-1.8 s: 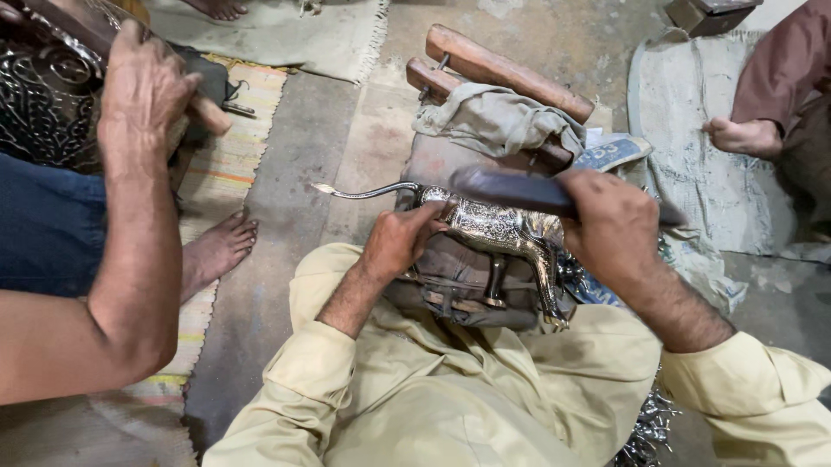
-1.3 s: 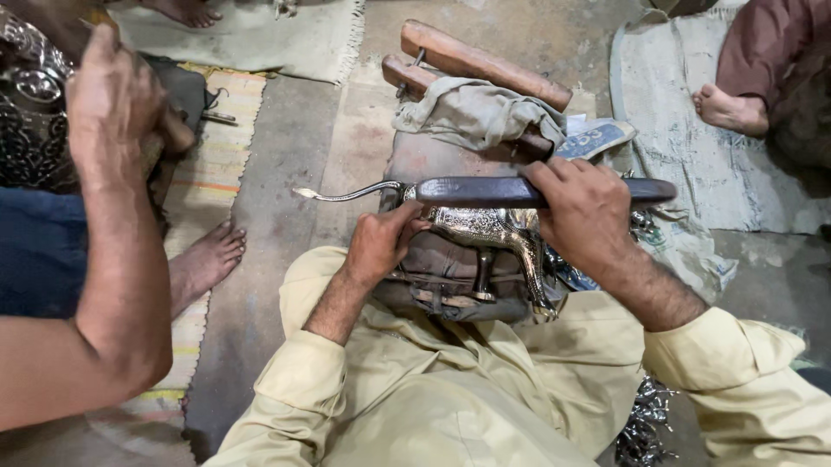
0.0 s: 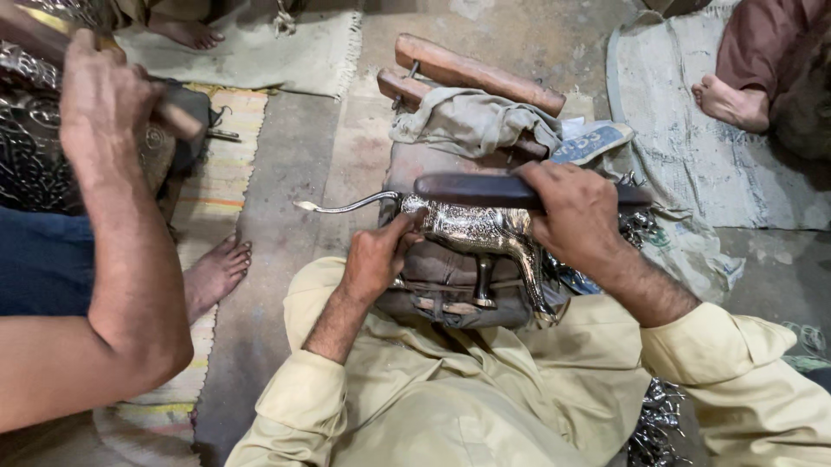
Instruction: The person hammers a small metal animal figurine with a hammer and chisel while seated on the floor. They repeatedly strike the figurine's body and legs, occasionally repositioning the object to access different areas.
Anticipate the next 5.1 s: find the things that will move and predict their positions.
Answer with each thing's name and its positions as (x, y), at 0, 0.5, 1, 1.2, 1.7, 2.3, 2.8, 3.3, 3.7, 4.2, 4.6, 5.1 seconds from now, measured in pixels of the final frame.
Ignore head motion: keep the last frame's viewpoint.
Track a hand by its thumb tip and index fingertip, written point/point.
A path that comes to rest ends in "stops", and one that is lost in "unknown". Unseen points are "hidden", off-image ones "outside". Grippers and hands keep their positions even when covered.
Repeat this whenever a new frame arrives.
dark wooden hammering stick: (532, 192) (529, 189) (527, 192) (525, 189) (527, 194) (520, 187) (528, 201) (520, 202) (516, 203) (511, 200) (508, 200) (497, 194)
small chisel: (421, 217) (423, 217) (416, 217) (413, 215) (413, 220) (411, 223) (409, 226) (402, 229) (402, 231) (395, 233) stops
left hand: (409, 237)/(416, 214) (410, 238)/(420, 213) (411, 238)/(415, 216) (409, 238)/(410, 214) (404, 238)/(413, 211) (405, 240)/(410, 218) (406, 242)/(406, 218) (404, 245)/(398, 222) (402, 250)/(396, 227) (399, 250)/(391, 228) (398, 253)/(388, 230) (398, 253)/(388, 235)
right hand: (538, 205)/(523, 170) (536, 206)/(523, 174) (532, 210)/(519, 177) (535, 211)/(516, 176) (528, 206)/(515, 173) (527, 208)/(512, 176) (529, 211)/(516, 180) (523, 215)/(510, 183) (515, 215)/(503, 184) (511, 215)/(499, 184) (510, 209)/(492, 179) (502, 210)/(481, 177)

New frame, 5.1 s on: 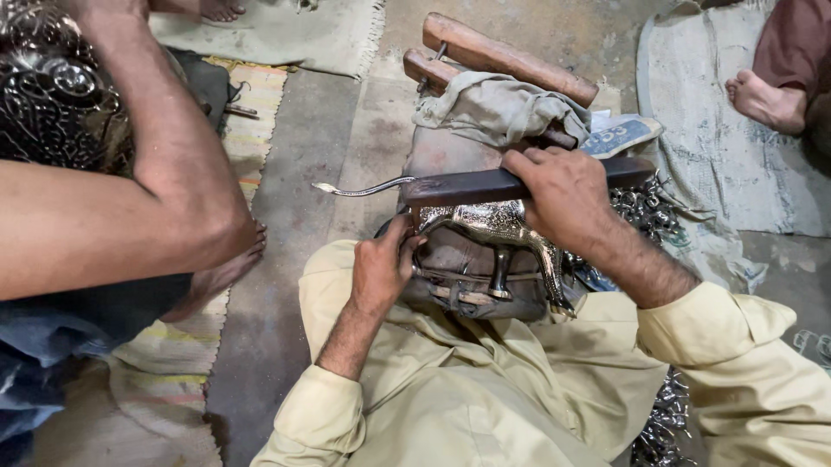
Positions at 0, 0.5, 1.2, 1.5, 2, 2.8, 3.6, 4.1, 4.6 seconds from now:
dark wooden hammering stick: (527, 182) (521, 172) (517, 203) (527, 177) (519, 162) (517, 157) (517, 186) (537, 176) (521, 176)
right hand: (531, 198)/(512, 163) (525, 187)/(509, 152) (506, 228)/(510, 192) (533, 201)/(519, 160) (533, 200)/(518, 161) (522, 183)/(521, 151) (519, 206)/(511, 169) (537, 194)/(517, 156) (523, 191)/(510, 154)

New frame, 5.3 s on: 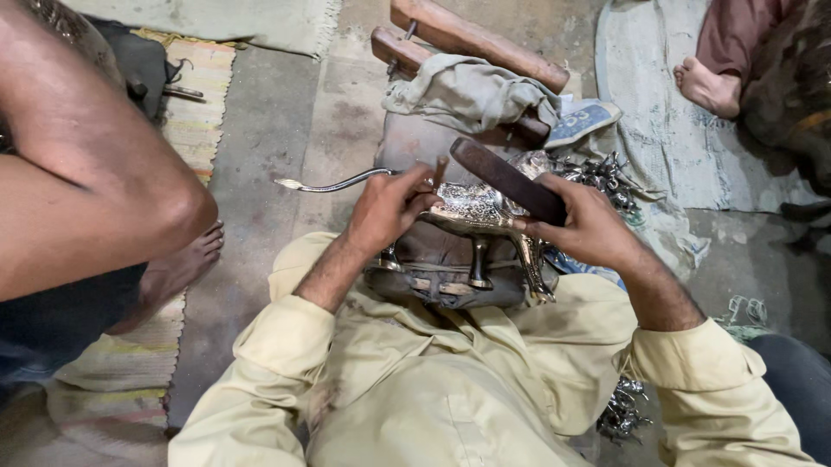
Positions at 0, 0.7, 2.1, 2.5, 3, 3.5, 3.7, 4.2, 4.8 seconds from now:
dark wooden hammering stick: (530, 193) (576, 188) (567, 169) (573, 177) (568, 173) (565, 170) (556, 170) (542, 168) (529, 163)
small chisel: (438, 175) (444, 185) (442, 181) (440, 183) (431, 185) (427, 184) (421, 186) (412, 188) (408, 187)
left hand: (438, 200)/(432, 176) (430, 202)/(445, 180) (435, 200)/(438, 178) (424, 204)/(432, 179) (426, 201)/(426, 178) (423, 204)/(423, 181) (419, 205)/(417, 182) (406, 209)/(406, 184) (408, 212)/(406, 187)
right hand: (520, 229)/(536, 206) (566, 200)/(568, 168) (566, 189)/(568, 154) (563, 187)/(560, 154) (555, 180)/(554, 148) (553, 183)/(549, 147) (546, 183)/(543, 147) (538, 183)/(529, 144) (524, 180)/(522, 146)

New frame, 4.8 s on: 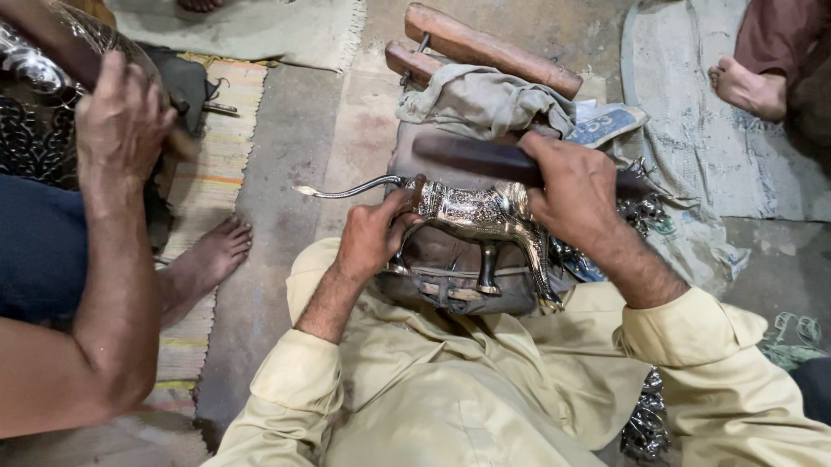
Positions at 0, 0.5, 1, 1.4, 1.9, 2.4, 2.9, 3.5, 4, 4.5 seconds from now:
engraved metal lion figurine: (479, 211) (479, 211) (479, 211) (479, 211) (479, 211) (479, 211) (479, 211) (475, 197) (472, 190) (448, 187)
dark wooden hammering stick: (532, 166) (529, 167) (519, 172) (520, 178) (518, 173) (513, 166) (575, 206) (525, 347) stops
small chisel: (417, 192) (416, 193) (410, 196) (411, 204) (407, 202) (404, 200) (340, 194) (381, 146) (352, 155) (344, 276)
left hand: (417, 216)/(415, 192) (415, 217)/(413, 192) (409, 222)/(405, 196) (407, 226)/(401, 200) (406, 226)/(399, 200) (406, 228)/(395, 201) (351, 211)/(349, 204) (392, 163)/(378, 165) (376, 174)/(356, 180) (375, 269)/(361, 294)
right hand: (530, 183)/(528, 150) (531, 189)/(527, 150) (530, 191)/(524, 157) (526, 193)/(517, 154) (525, 183)/(513, 152) (513, 186)/(506, 151) (565, 238)/(584, 223) (589, 279)/(582, 271) (561, 203)/(555, 197) (537, 127)/(513, 106)

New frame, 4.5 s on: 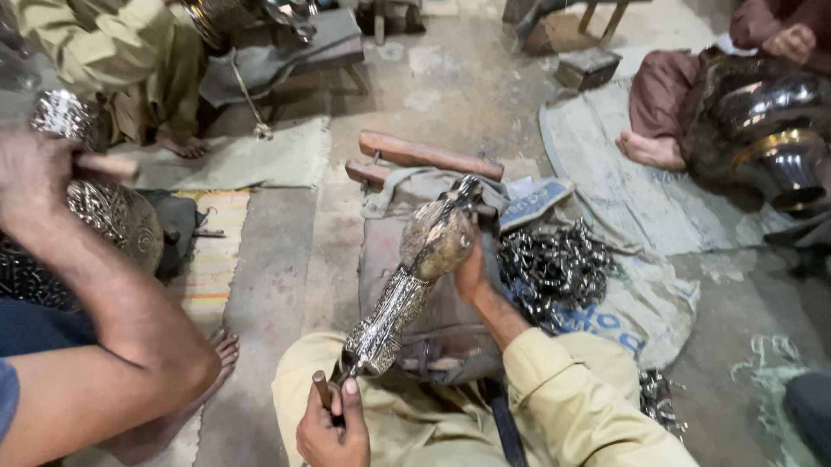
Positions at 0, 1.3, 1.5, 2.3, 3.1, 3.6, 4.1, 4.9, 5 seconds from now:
engraved metal lion figurine: (406, 288) (438, 166) (431, 206) (429, 231) (360, 259) (289, 289) stops
dark wooden hammering stick: (506, 428) hidden hidden (562, 337) (484, 340) (384, 284) (321, 285) (284, 295) (272, 291)
small chisel: (322, 392) hidden hidden hidden (354, 273) (379, 289) (382, 287) (374, 289) (373, 286)
left hand: (351, 379)/(341, 407) (482, 153)/(476, 149) (467, 148)/(460, 141) (399, 253)/(384, 236) (369, 304)/(365, 283) (380, 308)/(376, 284) (378, 313)/(373, 286) (372, 312)/(367, 289) (370, 311)/(365, 290)
right hand: (474, 222)/(452, 208) (503, 308)/(508, 318) (496, 310)/(497, 323) (527, 320)/(522, 324) (513, 353)/(505, 342) (493, 290)/(495, 258) (491, 269)/(478, 234) (489, 258)/(471, 227) (485, 252)/(470, 222)

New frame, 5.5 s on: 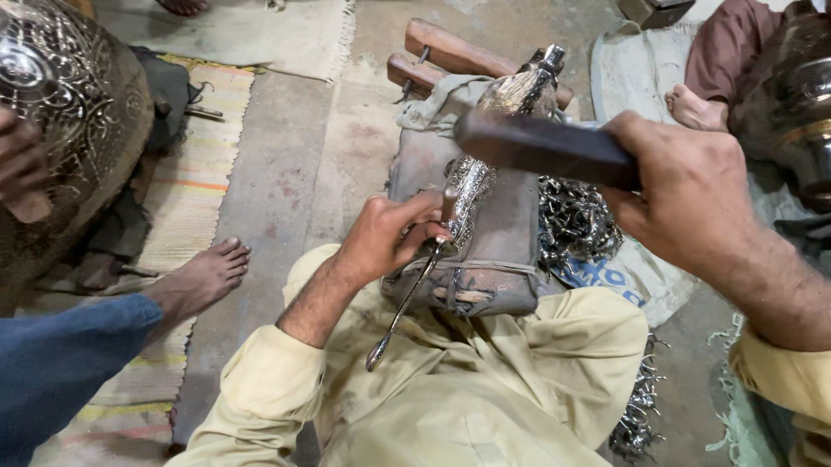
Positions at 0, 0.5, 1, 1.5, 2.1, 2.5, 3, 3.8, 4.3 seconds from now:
dark wooden hammering stick: (610, 158) (615, 167) (623, 159) (612, 151) (609, 159) (597, 186) (585, 194) (606, 164) (613, 136)
small chisel: (448, 206) (443, 215) (439, 217) (438, 216) (362, 170) (400, 166) (449, 199) stops
left hand: (438, 230)/(442, 206) (425, 225)/(437, 208) (422, 230)/(439, 205) (430, 230)/(436, 211) (397, 203)/(387, 180) (425, 203)/(418, 175) (451, 226)/(444, 200) stops
right hand: (609, 186)/(603, 147) (605, 173)/(593, 143) (609, 164)/(595, 130) (607, 159)/(595, 126) (600, 188)/(593, 142) (572, 223)/(581, 185) (571, 222)/(583, 192) (600, 180)/(593, 141) (608, 168)/(603, 134)

